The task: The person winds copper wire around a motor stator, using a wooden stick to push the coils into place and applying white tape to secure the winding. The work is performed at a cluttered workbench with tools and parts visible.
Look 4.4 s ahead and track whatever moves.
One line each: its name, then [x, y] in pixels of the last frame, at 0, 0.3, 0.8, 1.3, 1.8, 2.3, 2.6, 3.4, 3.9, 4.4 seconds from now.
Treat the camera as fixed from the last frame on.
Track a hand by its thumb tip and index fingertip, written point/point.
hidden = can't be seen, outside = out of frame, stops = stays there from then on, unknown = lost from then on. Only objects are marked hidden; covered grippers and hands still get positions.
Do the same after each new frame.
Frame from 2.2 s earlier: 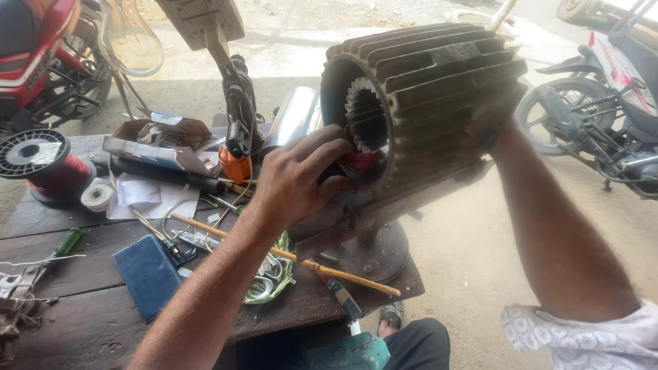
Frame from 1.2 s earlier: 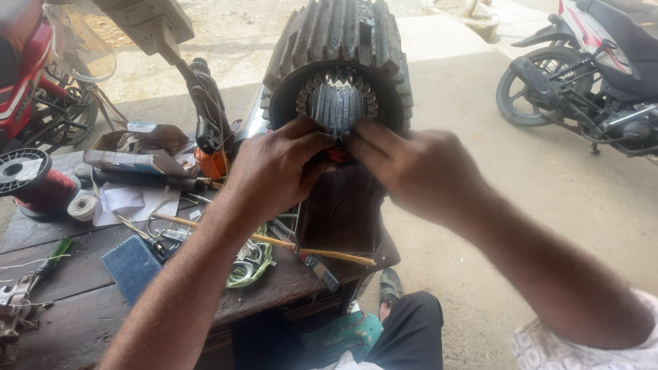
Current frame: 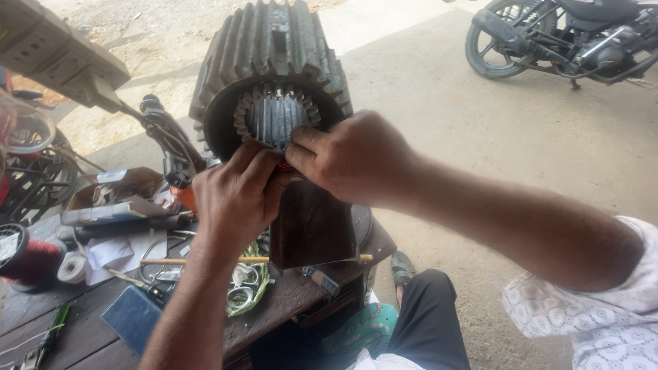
finned motor stator with copper winding: [272, 87] [273, 91] [285, 87] [291, 93] [285, 97] [287, 102] [288, 109] [285, 117] [288, 124] [286, 134]
dark metal swivel stand: [311, 216] [311, 216] [311, 216] [311, 216] [311, 216] [311, 216] [311, 216] [311, 216] [311, 216] [303, 203]
left hand: [297, 168]/[277, 158] [289, 173]/[290, 167] [310, 150]/[298, 146] [313, 170]/[287, 116] [311, 154]/[281, 132] [305, 162]/[282, 106] [313, 157]/[276, 128] [311, 162]/[274, 156] [248, 178]/[186, 162] [275, 165]/[228, 136]
right hand: [304, 162]/[294, 146] [305, 156]/[297, 143] [318, 149]/[311, 136] [315, 158]/[309, 140] [319, 162]/[312, 139] [310, 153]/[320, 144] [304, 155]/[312, 135] [310, 154]/[315, 147] [345, 135]/[368, 118] [319, 137]/[331, 119]

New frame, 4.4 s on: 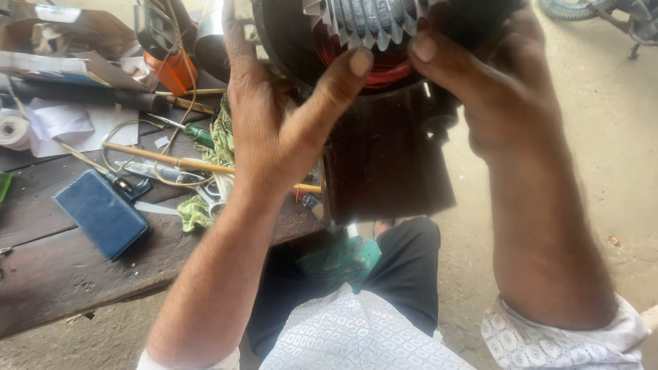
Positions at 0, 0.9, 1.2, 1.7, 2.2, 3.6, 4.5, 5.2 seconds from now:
finned motor stator with copper winding: [375, 26] outside outside outside outside outside outside outside
dark metal swivel stand: [389, 149] [397, 163] [397, 163] [397, 163] [348, 124] [338, 118] [386, 119] [413, 112]
left hand: [354, 75]/[277, 5] [350, 95]/[265, 28] [375, 85]/[362, 49] [374, 122]/[334, 64] [258, 114]/[208, 63] [304, 24]/[295, 35] [252, 40]/outside [236, 13]/outside
right hand: [425, 46]/[445, 20] [435, 80]/[524, 36] [394, 90]/[410, 66] [371, 76]/[403, 57] outside outside outside [502, 63]/[488, 79]

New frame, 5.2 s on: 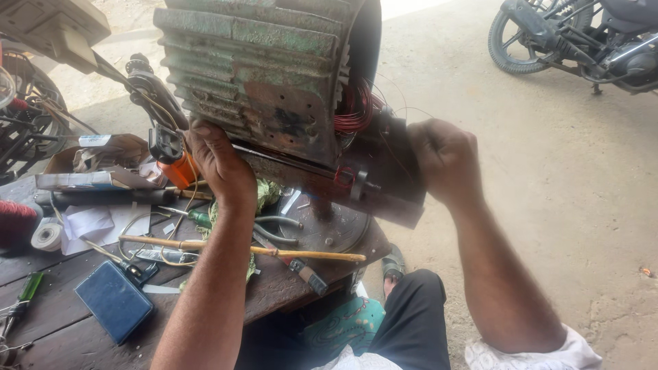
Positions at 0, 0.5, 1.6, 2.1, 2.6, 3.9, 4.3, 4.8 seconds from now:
finned motor stator with copper winding: [269, 72] [297, 70] [303, 68] [306, 72] [303, 75] [313, 65] [308, 62] [307, 62]
dark metal swivel stand: [339, 180] [344, 207] stops
left hand: [201, 131]/[219, 114] [192, 98]/[181, 88] [305, 157]/[310, 150] [331, 164]/[304, 131] [317, 160]/[291, 125] [304, 171]/[303, 131] [289, 194]/[287, 189] [287, 198]/[285, 190]
right hand: [413, 128]/[410, 139] [375, 203]/[380, 192] [325, 150]/[331, 145] [334, 161]/[338, 143] [328, 143]/[327, 128] [345, 151]/[346, 143] [345, 160]/[343, 147] [334, 146]/[336, 130]

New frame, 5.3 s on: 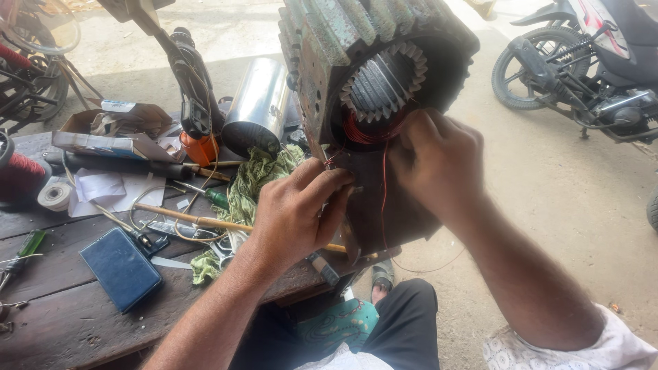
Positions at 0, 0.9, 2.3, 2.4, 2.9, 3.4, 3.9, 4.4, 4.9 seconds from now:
left hand: [347, 186]/[349, 176] [352, 152]/[383, 108] [313, 188]/[301, 157] [306, 191]/[297, 160] [326, 187]/[323, 179] [371, 138]/[407, 111] [380, 134]/[388, 142] [378, 217]/[361, 194] [397, 240]/[386, 213]
right hand: [396, 137]/[407, 132] [396, 148]/[384, 123] [359, 147]/[385, 170] [383, 133]/[400, 159] [390, 115]/[389, 151] [392, 151]/[405, 132] [392, 152]/[403, 145] [429, 148]/[445, 143] [392, 133]/[431, 92]

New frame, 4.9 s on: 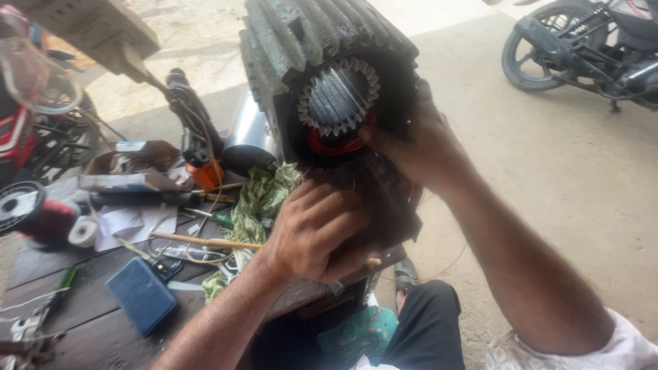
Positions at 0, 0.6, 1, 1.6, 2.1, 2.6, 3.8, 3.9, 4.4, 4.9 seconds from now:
finned motor stator with copper winding: [329, 77] [327, 92] [332, 87] [385, 91] hidden hidden [271, 76] [277, 72] [185, 80] [223, 96]
dark metal swivel stand: [375, 200] [378, 205] [377, 218] [410, 224] hidden hidden [349, 193] [358, 188] [240, 181] [209, 227]
left hand: [378, 245]/[363, 220] [421, 253]/[402, 230] [418, 252]/[403, 237] [446, 258]/[431, 244] [571, 362]/[552, 341] [548, 348]/[530, 336] [370, 215]/[357, 238] [379, 213]/[367, 231] [416, 130]/[387, 113] [320, 344]/[311, 320]
right hand: [365, 134]/[402, 85] [384, 135]/[425, 97] [351, 182]/[353, 153] [371, 180]/[373, 150] [368, 253]/[388, 244] [366, 307]/[377, 293] [419, 339]/[439, 334] [418, 338]/[438, 333] [410, 310]/[430, 303] [410, 318]/[425, 323]

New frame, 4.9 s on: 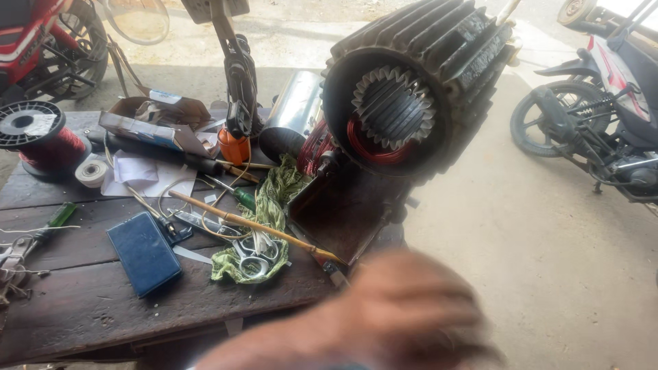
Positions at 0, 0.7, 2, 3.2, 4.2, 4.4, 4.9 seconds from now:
finned motor stator with copper winding: [416, 90] [412, 85] [404, 75] [405, 84] [425, 85] [437, 86] [501, 115]
dark metal swivel stand: [350, 206] [357, 207] [359, 201] [422, 181] [478, 197] stops
left hand: [458, 343]/[456, 318] [366, 150]/[323, 97] [366, 134]/[339, 96] [301, 68]/[301, 68] outside outside outside
right hand: [424, 346]/[436, 354] [395, 176]/[432, 156] [396, 178]/[393, 160] [521, 202]/[529, 200] [525, 133]/[576, 99] [525, 91]/[510, 80] [515, 135]/[529, 97]

